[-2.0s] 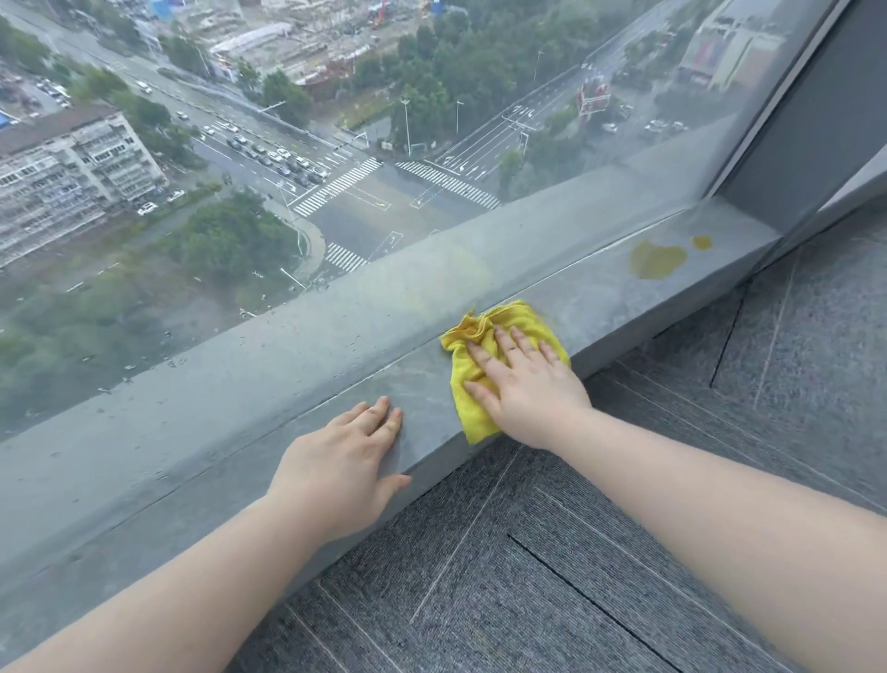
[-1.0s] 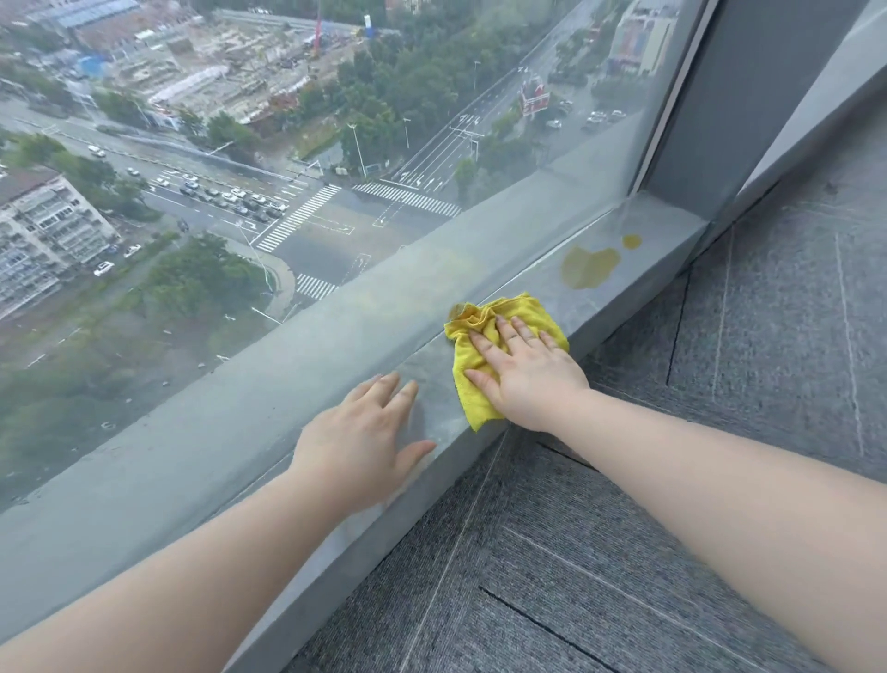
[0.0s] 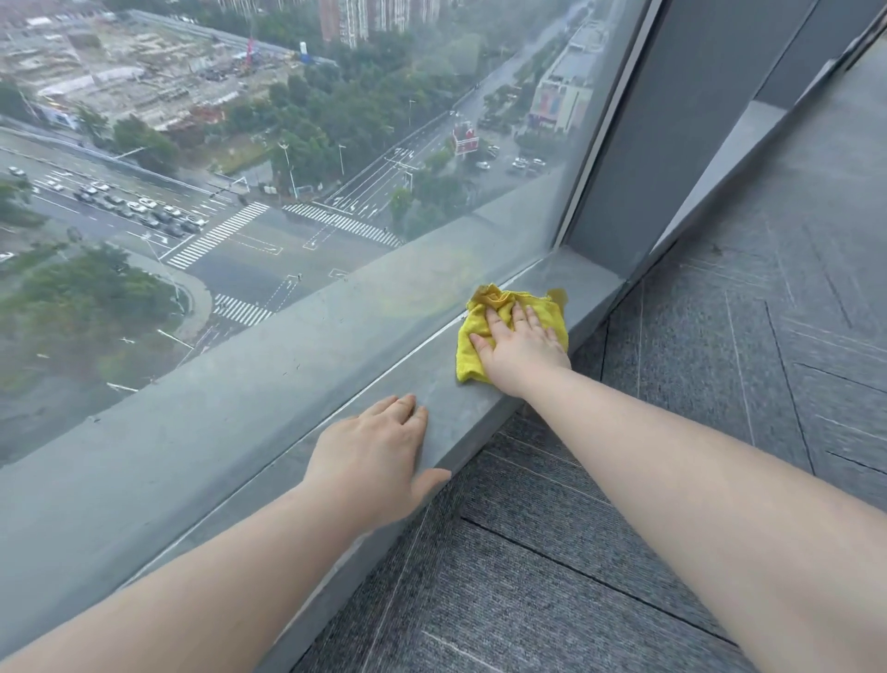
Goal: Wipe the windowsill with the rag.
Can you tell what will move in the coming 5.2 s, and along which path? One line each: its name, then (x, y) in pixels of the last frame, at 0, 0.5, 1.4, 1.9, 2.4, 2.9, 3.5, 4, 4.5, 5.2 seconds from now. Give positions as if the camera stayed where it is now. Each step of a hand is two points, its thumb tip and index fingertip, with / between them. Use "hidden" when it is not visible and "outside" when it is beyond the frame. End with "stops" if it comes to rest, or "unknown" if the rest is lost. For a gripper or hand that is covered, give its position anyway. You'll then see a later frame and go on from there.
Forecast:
yellow rag: (507, 330) (510, 338) (541, 310) (572, 292) (583, 317) (595, 319) (513, 307) hidden hidden hidden
left hand: (459, 458)/(435, 384) (508, 413)/(486, 329) (525, 382)/(489, 333) (527, 383)/(492, 330) (525, 387)/(490, 329) (555, 298)/(525, 290) (548, 238)/(506, 280) unknown
right hand: (473, 332)/(491, 304) (477, 341)/(493, 307) (519, 309)/(525, 283) (547, 279)/(562, 264) (590, 304)/(593, 305) (608, 275)/(605, 272) (522, 244)/(505, 232) unknown

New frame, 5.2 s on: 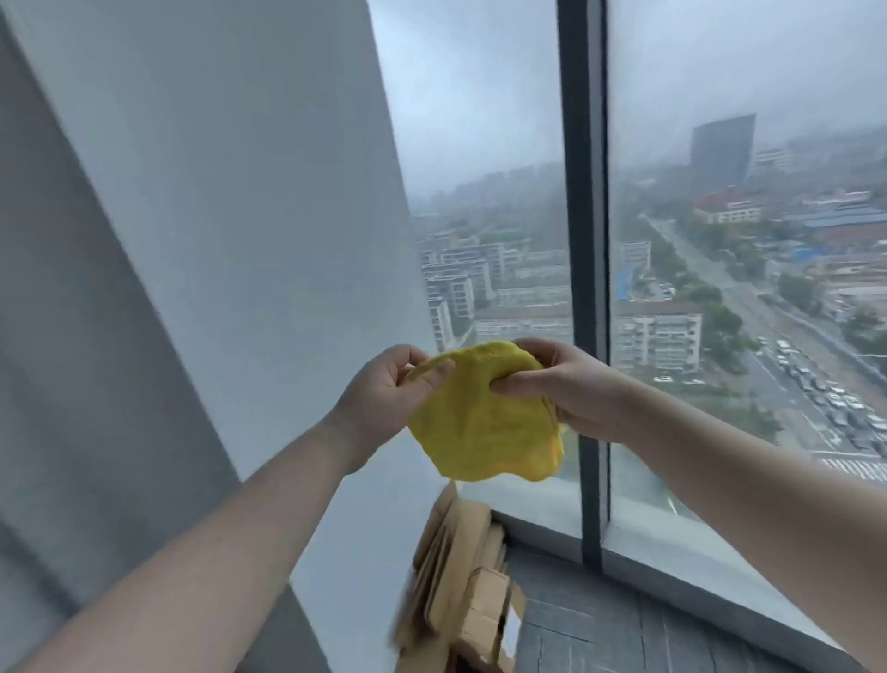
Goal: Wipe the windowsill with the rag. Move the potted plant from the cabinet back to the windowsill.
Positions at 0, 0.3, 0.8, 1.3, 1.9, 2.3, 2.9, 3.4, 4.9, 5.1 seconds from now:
left hand: (458, 365)/(441, 384) outside unknown
right hand: (493, 392)/(480, 370) outside unknown

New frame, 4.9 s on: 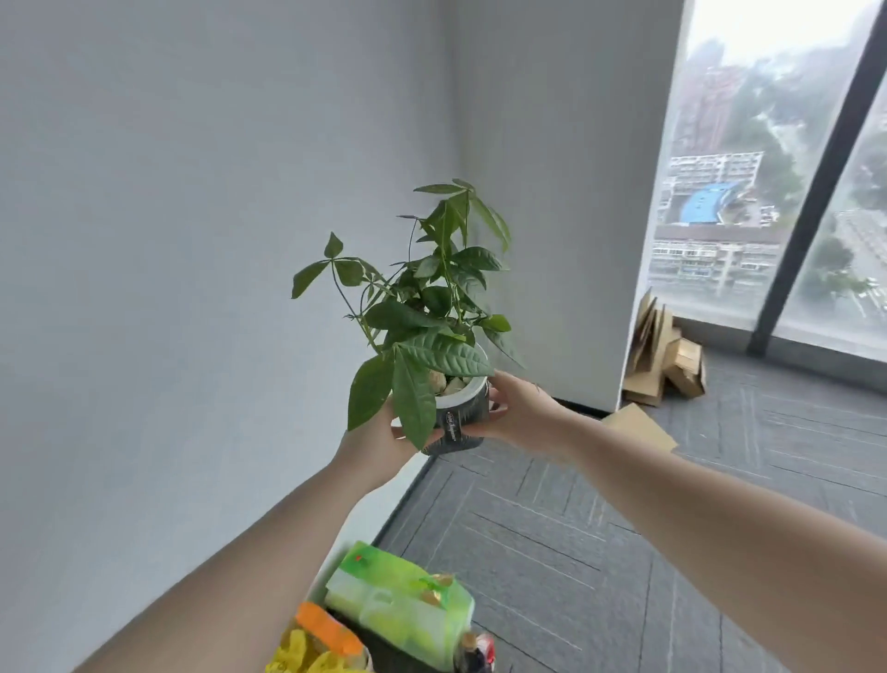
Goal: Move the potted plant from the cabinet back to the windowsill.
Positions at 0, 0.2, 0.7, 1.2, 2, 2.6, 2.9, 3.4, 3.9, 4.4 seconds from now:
potted plant: (437, 340) (622, 302) outside outside outside outside outside outside outside outside
left hand: (443, 427)/(429, 391) (611, 381)/(600, 362) outside outside outside outside outside outside outside outside
right hand: (460, 432)/(457, 373) (628, 390)/(625, 342) outside outside outside outside outside outside outside outside

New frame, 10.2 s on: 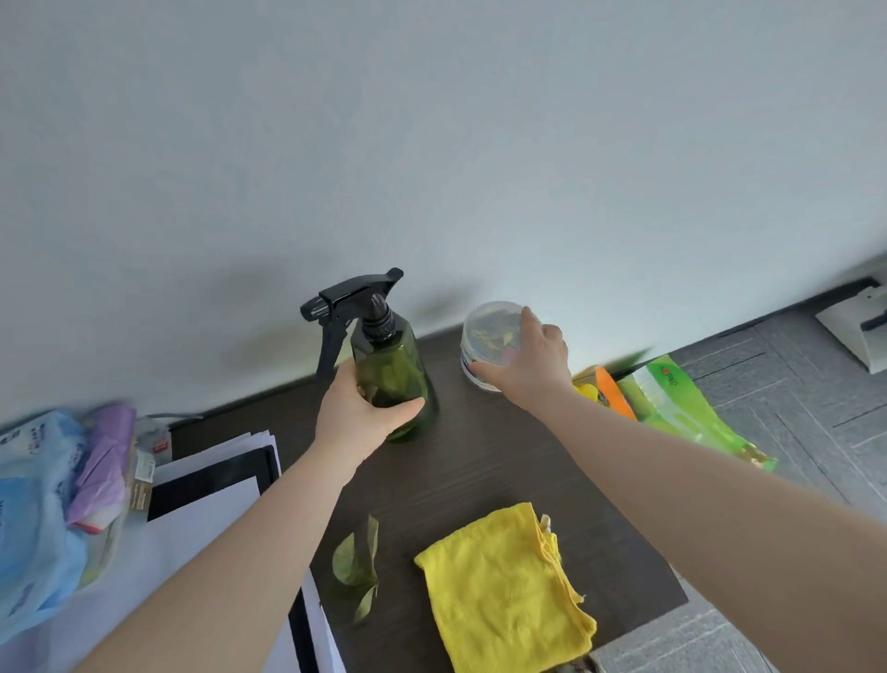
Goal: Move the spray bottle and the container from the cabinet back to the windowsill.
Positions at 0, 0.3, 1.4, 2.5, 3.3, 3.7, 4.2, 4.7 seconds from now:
green spray bottle: (384, 361) (487, 332) outside hidden outside outside outside outside
clear round plastic container: (495, 346) (607, 343) hidden hidden outside outside outside outside
left hand: (423, 398)/(385, 362) (523, 378)/(483, 329) outside unknown
right hand: (472, 361)/(526, 303) (586, 357)/(648, 300) unknown

